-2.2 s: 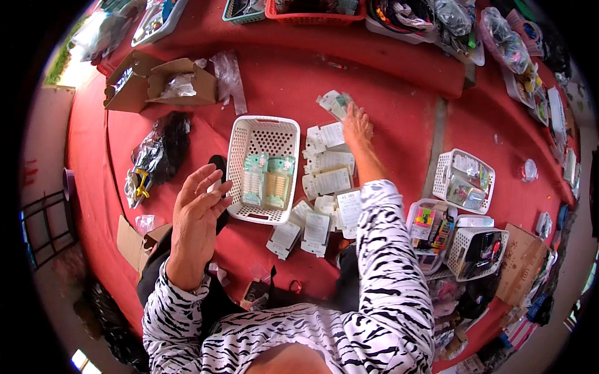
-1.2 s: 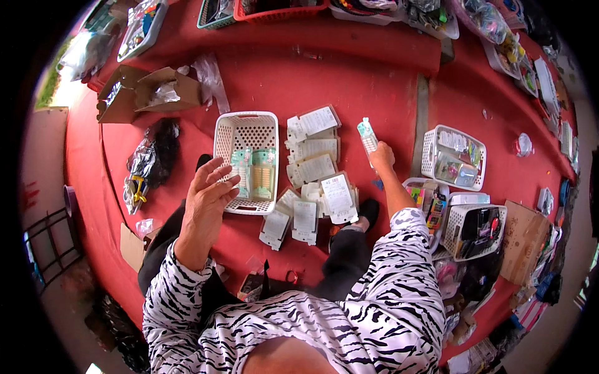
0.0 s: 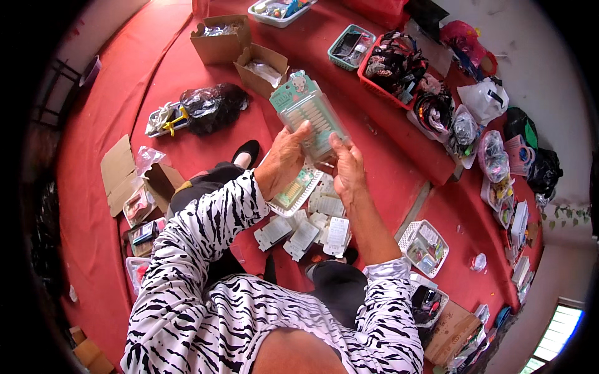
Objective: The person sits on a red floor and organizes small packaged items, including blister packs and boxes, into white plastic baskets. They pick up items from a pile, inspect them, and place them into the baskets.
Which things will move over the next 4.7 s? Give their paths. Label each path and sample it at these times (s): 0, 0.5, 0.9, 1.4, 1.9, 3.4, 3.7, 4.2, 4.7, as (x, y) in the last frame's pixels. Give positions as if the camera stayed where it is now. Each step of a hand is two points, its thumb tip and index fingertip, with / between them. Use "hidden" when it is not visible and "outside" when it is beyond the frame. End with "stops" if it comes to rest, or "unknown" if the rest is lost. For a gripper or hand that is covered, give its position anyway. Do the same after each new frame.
mint-green blister pack of swabs: (309, 117) (316, 138) (313, 131) (300, 144) (302, 141) (302, 154) stops
left hand: (309, 124)/(315, 120) (299, 110)/(300, 110) (283, 100)/(281, 93) (263, 118)/(264, 106) (261, 125)/(263, 114) (265, 138)/(266, 125) (267, 142)/(269, 128) (267, 149)/(271, 136) (266, 149)/(270, 137)
right hand: (332, 138)/(328, 135) (344, 158)/(341, 142) (325, 147)/(329, 141) (300, 162)/(301, 149) (303, 150)/(306, 135) (294, 162)/(294, 154) (300, 163)/(301, 152) (293, 164)/(305, 147) (300, 162)/(305, 147)

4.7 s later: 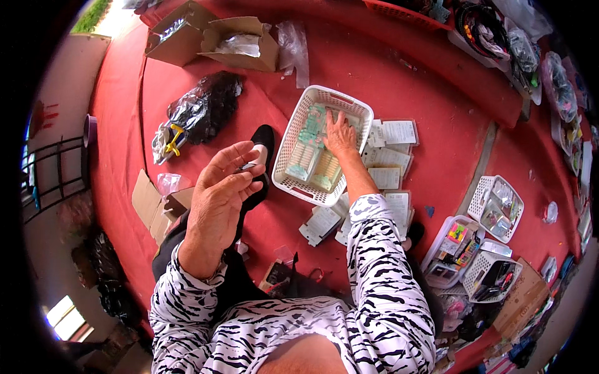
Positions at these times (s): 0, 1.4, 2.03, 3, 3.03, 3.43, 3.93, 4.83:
mint-green blister pack of swabs: (389, 159) (389, 159) (389, 159) (385, 162) (380, 164) (420, 147) (456, 157) (367, 89)
mint-green blister pack of swabs: hidden hidden hidden (380, 162) (376, 165) (416, 145) (452, 153) (281, 107)
left hand: (245, 173)/(250, 145) (258, 185)/(268, 160) (260, 175)/(270, 155) (306, 172)/(315, 156) (308, 171)/(317, 156) (313, 172)/(319, 156) (319, 167)/(324, 148) (258, 106)/(275, 105)
right hand: (331, 132)/(331, 113) (325, 128)/(319, 105) (323, 126)/(326, 117) (389, 160)/(388, 150) (386, 162)/(386, 151) (420, 156)/(424, 146) (449, 157)/(453, 147) (371, 89)/(365, 79)

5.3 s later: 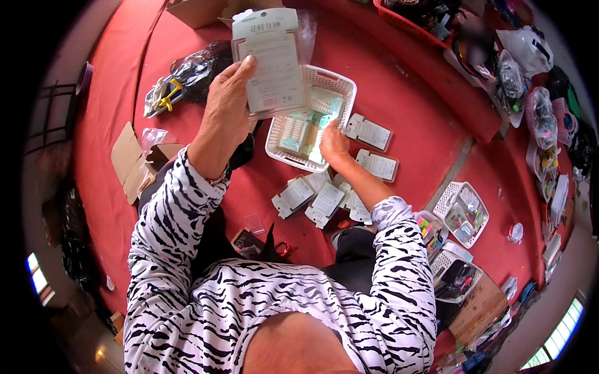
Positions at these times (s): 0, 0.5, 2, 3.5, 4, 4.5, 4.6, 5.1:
mint-green blister pack of swabs: (271, 64) (281, 66) (279, 75) (335, 78) (313, 80) (322, 133) (322, 131) (322, 138)
left hand: (251, 56)/(267, 60) (258, 61)/(274, 63) (262, 67)/(277, 73) (306, 86)/(330, 101) (272, 81)/(263, 73) (257, 83)/(249, 67) (256, 85)/(249, 68) (262, 87)/(262, 71)
right hand: (328, 136)/(335, 125) (317, 141)/(329, 117) (323, 110)/(321, 109) (355, 80)/(353, 76) (329, 80)/(324, 77) (305, 127)/(320, 124) (300, 129)/(319, 114) (283, 146)/(292, 119)

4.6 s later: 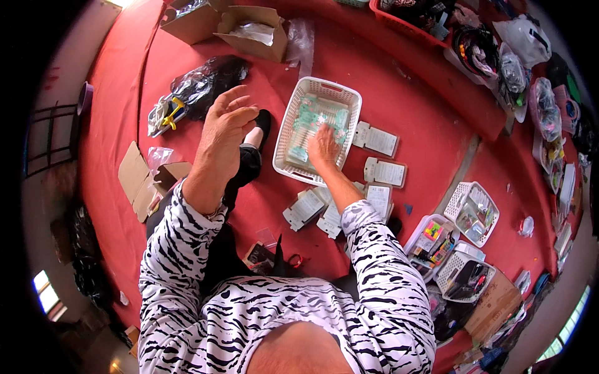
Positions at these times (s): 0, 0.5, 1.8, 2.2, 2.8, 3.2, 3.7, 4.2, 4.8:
mint-green blister pack of swabs: (376, 139) (376, 139) (378, 140) (395, 157) (397, 147) (328, 111) stops
left hand: (256, 106)/(248, 88) (262, 108)/(261, 90) (303, 123)/(298, 103) (307, 126)/(305, 108) (303, 123)/(298, 103) (277, 114)/(274, 94) (269, 125)/(268, 105) (285, 131)/(287, 112) (300, 145)/(303, 129)
right hand: (305, 141)/(323, 125) (289, 159)/(296, 131) (391, 137)/(390, 132) (396, 172)/(402, 158) (397, 165)/(411, 143) (341, 129)/(350, 100) (323, 116)/(323, 99) (318, 127)/(316, 109) (300, 146)/(305, 149)

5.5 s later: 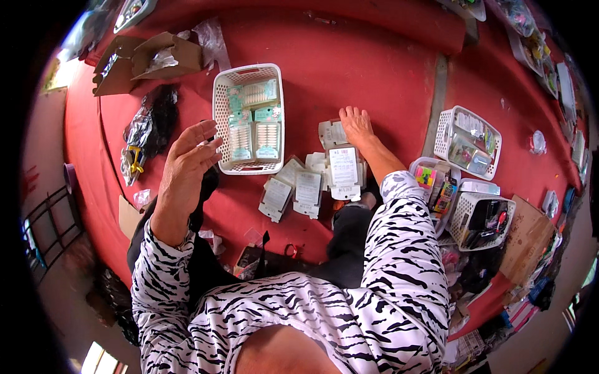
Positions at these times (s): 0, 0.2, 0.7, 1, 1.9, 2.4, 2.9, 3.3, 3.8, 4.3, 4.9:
blister pack of yellowish swabs: (337, 134) (347, 108) (192, 140) (215, 141) (242, 138) (237, 140) stops
mint-green blister pack of swabs: (343, 172) (343, 172) (343, 172) (343, 172) (343, 172) (343, 172) (349, 168) (196, 134) (195, 138) (274, 72) (266, 132)
left hand: (211, 144)/(213, 124) (199, 129)/(205, 115) (189, 120)/(202, 120) (174, 121)/(183, 113) (159, 137)/(159, 122) (184, 128)/(187, 111) (191, 119)/(192, 104) (173, 111)/(203, 107) (187, 126)/(198, 115) (140, 131)/(145, 118) (157, 134)/(160, 118)
right hand: (347, 127)/(347, 117) (351, 109)/(354, 106) (210, 153)/(211, 115) (239, 124)/(243, 115) (246, 136)/(258, 135) (347, 150)/(341, 130) (360, 154)/(354, 144) (274, 122)/(248, 110) (236, 142)/(239, 106) (302, 72)/(302, 68) (280, 132)/(284, 129)

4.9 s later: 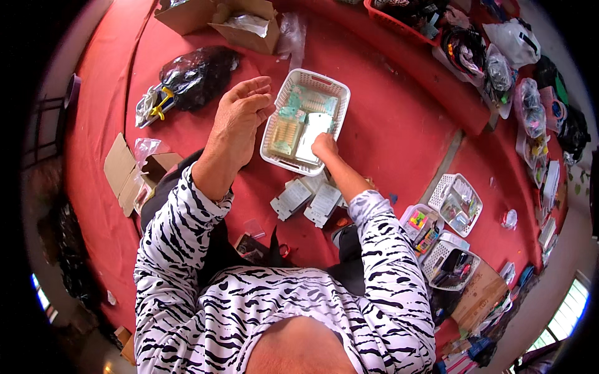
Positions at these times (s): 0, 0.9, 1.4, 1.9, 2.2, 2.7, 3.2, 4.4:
mint-green blister pack of swabs: (363, 200) (363, 200) (363, 200) (363, 200) (363, 199) (395, 192) (317, 137) (315, 144)
left hand: (270, 92)/(271, 79) (284, 113)/(289, 100) (292, 120)/(298, 111) (300, 113)/(306, 104) (316, 124)/(319, 115) (313, 117)/(320, 106) (295, 106)/(304, 96) (291, 117)/(299, 106)
right hand: (320, 143)/(322, 141) (299, 147)/(304, 148) (279, 147)/(287, 130) (355, 168)/(362, 160) (355, 205)/(354, 177) (392, 187)/(388, 185) (320, 135)/(322, 135) (306, 134)/(313, 115)

